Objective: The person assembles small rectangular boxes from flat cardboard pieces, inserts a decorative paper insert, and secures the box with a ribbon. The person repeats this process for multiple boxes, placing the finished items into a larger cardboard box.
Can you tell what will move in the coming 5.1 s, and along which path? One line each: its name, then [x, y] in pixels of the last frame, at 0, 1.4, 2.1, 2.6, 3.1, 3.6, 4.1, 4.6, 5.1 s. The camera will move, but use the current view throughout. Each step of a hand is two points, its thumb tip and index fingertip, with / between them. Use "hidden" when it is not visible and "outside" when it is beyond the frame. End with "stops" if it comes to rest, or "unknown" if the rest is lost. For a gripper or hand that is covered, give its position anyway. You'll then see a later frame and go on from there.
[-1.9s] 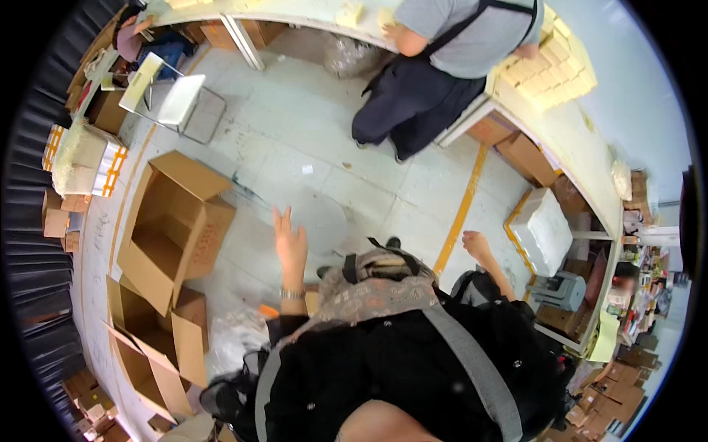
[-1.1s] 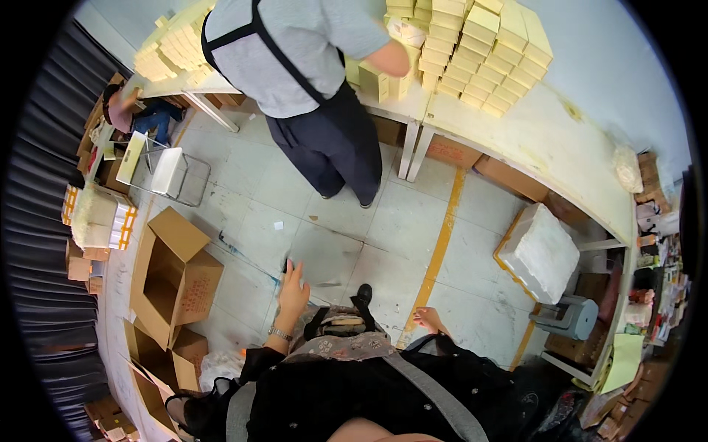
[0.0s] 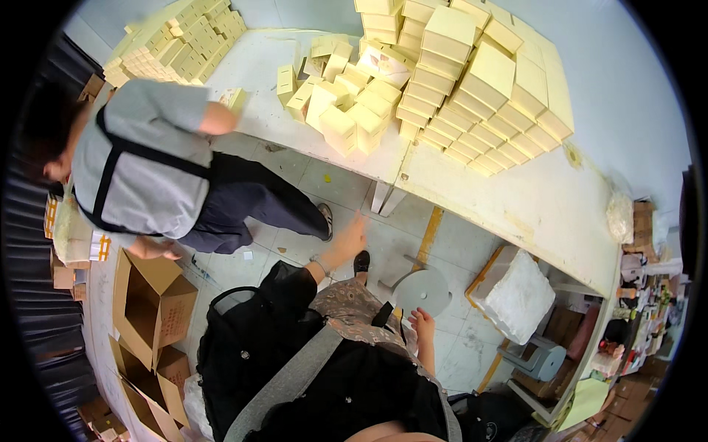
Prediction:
yellow gift box with floral lid: [231, 105] [244, 96] [278, 125] [286, 130] [311, 142] [389, 200] [431, 168] stops
cream satin ribbon: hidden hidden hidden hidden hidden [381, 182] [491, 253] [471, 314] [449, 361]
large open cardboard box: [155, 304] [155, 304] [155, 304] [155, 304] [155, 304] [155, 304] [276, 247] [290, 269] [437, 337]
left hand: [363, 238]/[368, 219] [247, 114]/[233, 98] [303, 139]/[285, 129] [308, 142]/[288, 127] [309, 167]/[294, 153] [379, 213]/[367, 195] [317, 256]/[298, 244] [331, 292]/[321, 296] [305, 287]/[300, 290]
right hand: [417, 315]/[418, 310] [396, 238]/[394, 229] [295, 89]/[293, 92] [295, 70]/[300, 73] [277, 65]/[280, 63] [433, 209]/[432, 196] [485, 278]/[485, 280] [443, 340]/[446, 346] [422, 339]/[422, 347]

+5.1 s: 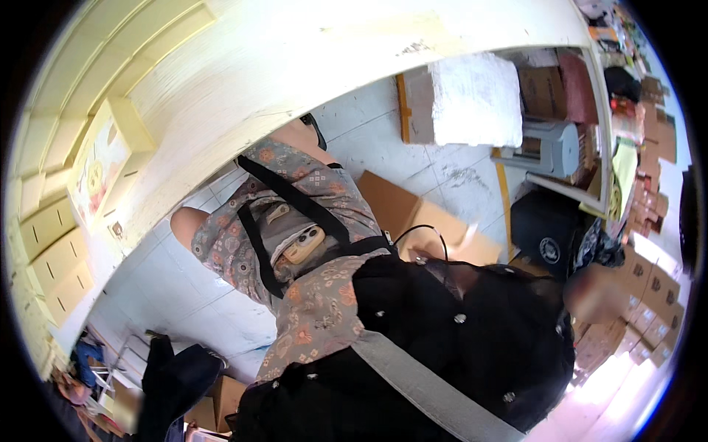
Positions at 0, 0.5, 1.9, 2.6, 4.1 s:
cream satin ribbon: [465, 243] [426, 148] [426, 272] [462, 169] [105, 224]
large open cardboard box: [426, 227] [442, 229] [443, 240] [457, 192] [290, 199]
left hand: [260, 331]/[262, 333] [190, 277]/[190, 271] [244, 208]/[249, 198] [256, 212]/[260, 203] [124, 188]/[86, 175]
right hand: [412, 248]/[421, 252] [431, 147]/[424, 154] [446, 254]/[442, 244] [434, 163]/[462, 166] [166, 157]/[135, 100]

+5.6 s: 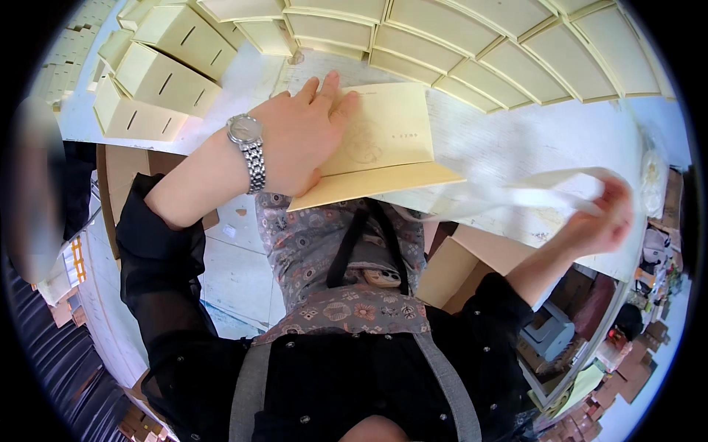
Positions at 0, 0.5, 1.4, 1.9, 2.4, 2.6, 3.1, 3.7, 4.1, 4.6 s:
yellow gift box with floral lid: [371, 141] [366, 148] [373, 171] [373, 169] [370, 142] [370, 142] [370, 142] [370, 142] [370, 142] [357, 149]
cream satin ribbon: [531, 197] [562, 161] stops
cream satin ribbon: hidden hidden [369, 158] [353, 161] [521, 161] [439, 234] [409, 267] [381, 242] [389, 221] [410, 214]
left hand: [303, 160]/[350, 91] [321, 210]/[346, 174] [330, 219]/[323, 213] [323, 217]/[328, 207] [311, 202]/[303, 190] [416, 319]/[434, 296] [399, 279]/[396, 266] [378, 247]/[377, 237] [279, 148]/[299, 131] [387, 182]/[394, 168]
right hand: [622, 199]/[615, 184] [469, 140]/[468, 133] [430, 131]/[443, 114] [396, 173]/[401, 167] [614, 285]/[600, 293] [417, 295]/[421, 285] [442, 285]/[443, 275] [374, 244]/[386, 229] [394, 219]/[399, 213] [420, 215]/[425, 207]

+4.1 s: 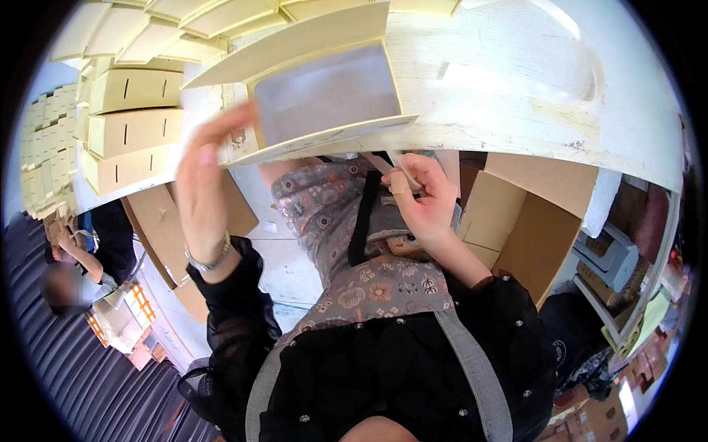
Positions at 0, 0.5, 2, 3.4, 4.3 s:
yellow gift box with floral lid: [325, 94] [319, 109] [326, 133] [365, 173] [313, 93]
cream satin ribbon: [393, 173] [408, 159] [322, 133] hidden [230, 252]
left hand: [206, 146]/[240, 118] [358, 132]/[369, 114] [258, 175]/[235, 172] [314, 205]/[292, 189] [186, 279]/[199, 278]
right hand: [394, 170]/[397, 162] [417, 157]/[417, 146] [339, 127]/[306, 117] [311, 184]/[296, 180] [367, 76]/[373, 54]

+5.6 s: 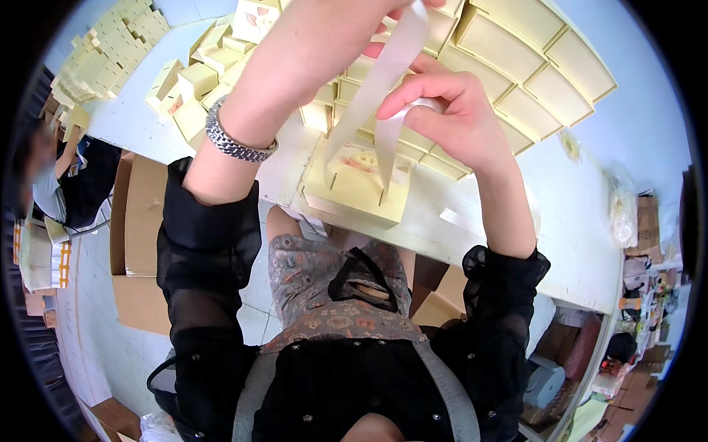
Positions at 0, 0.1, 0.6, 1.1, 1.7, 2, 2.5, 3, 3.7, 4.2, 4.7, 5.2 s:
yellow gift box with floral lid: [358, 180] [358, 180] [358, 180] [358, 180] [358, 180] [358, 180] [358, 180] [358, 180] [372, 183] [373, 185] [393, 193] [393, 193]
cream satin ribbon: [385, 99] [388, 85] [419, 68] [412, 111] [375, 169] [360, 196] [377, 206] [368, 201] [357, 219] [368, 245] [372, 217] [404, 212]
left hand: outside outside [398, 39]/[408, 33] [379, 128]/[390, 127] [350, 176]/[363, 162] [275, 185]/[273, 172] [342, 213]/[338, 196] [331, 211]/[324, 206] [338, 219]/[326, 217] [361, 272]/[361, 268] [360, 211]/[368, 203] [377, 221]/[398, 197]
right hand: [414, 112]/[386, 110] [420, 105]/[395, 105] [424, 89]/[397, 78] [444, 88]/[433, 48] [378, 159]/[362, 140] [459, 198]/[450, 193] [422, 195]/[411, 184] [414, 192]/[408, 185] [389, 232]/[378, 210] [370, 234]/[376, 209] [386, 212]/[383, 203] [415, 169]/[400, 165]

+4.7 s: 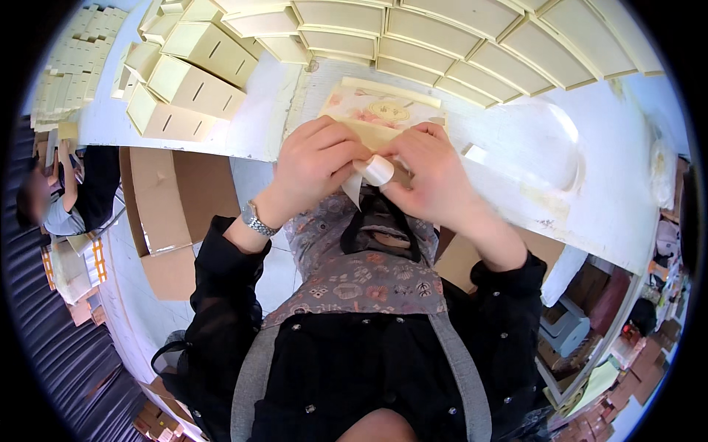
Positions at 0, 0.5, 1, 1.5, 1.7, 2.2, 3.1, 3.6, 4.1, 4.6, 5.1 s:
yellow gift box with floral lid: [382, 122] [382, 122] [382, 122] [382, 122] [382, 122] [382, 122] [382, 122] [382, 122] [392, 148] [393, 147] [386, 146]
cream satin ribbon: [373, 171] [417, 161] [409, 164] [401, 166] [401, 166] [396, 172] [399, 159] [401, 152] [389, 162] stops
left hand: [358, 163]/[365, 154] [382, 173]/[406, 141] [389, 157]/[404, 134] [395, 166]/[402, 154] [392, 164]/[393, 148] [381, 170]/[377, 145] [382, 153]/[389, 142] [383, 150]/[385, 140] [356, 143]/[345, 126] [349, 148]/[341, 151] [358, 184]/[319, 130]
right hand: [390, 165]/[386, 152] [427, 101]/[407, 96] [376, 244]/[368, 239] [395, 194]/[411, 190] [410, 175]/[416, 165] [404, 172]/[407, 159] [405, 160]/[406, 149] [404, 159]/[407, 138] [428, 159]/[436, 168] [428, 164]/[442, 184] [417, 196]/[426, 131]

